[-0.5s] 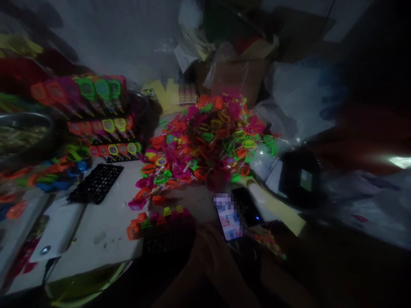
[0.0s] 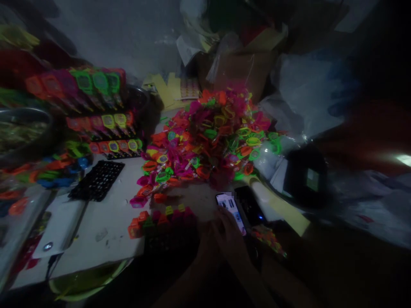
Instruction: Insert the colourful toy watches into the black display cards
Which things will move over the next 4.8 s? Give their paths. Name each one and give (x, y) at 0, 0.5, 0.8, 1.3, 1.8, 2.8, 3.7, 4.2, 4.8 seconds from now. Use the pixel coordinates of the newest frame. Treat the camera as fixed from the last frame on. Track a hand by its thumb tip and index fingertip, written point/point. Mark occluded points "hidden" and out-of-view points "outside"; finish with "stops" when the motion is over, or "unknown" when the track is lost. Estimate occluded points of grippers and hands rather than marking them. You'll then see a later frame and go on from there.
pink toy watch: hidden (218, 185) (229, 212) (211, 239) (213, 214) hidden (198, 205) (194, 208) hidden
left hand: (227, 239)/(230, 223) (213, 245)/(215, 226) (213, 238)/(211, 217) (201, 249)/(207, 247) (181, 259)/(187, 243) (187, 260)/(186, 245) (195, 252)/(200, 238) (189, 222)/(190, 203) (188, 219)/(192, 207)
right hand: (216, 224)/(213, 212) (219, 186)/(220, 180) (229, 212)/(228, 207) (200, 264)/(205, 230) (200, 221)/(200, 222) unknown

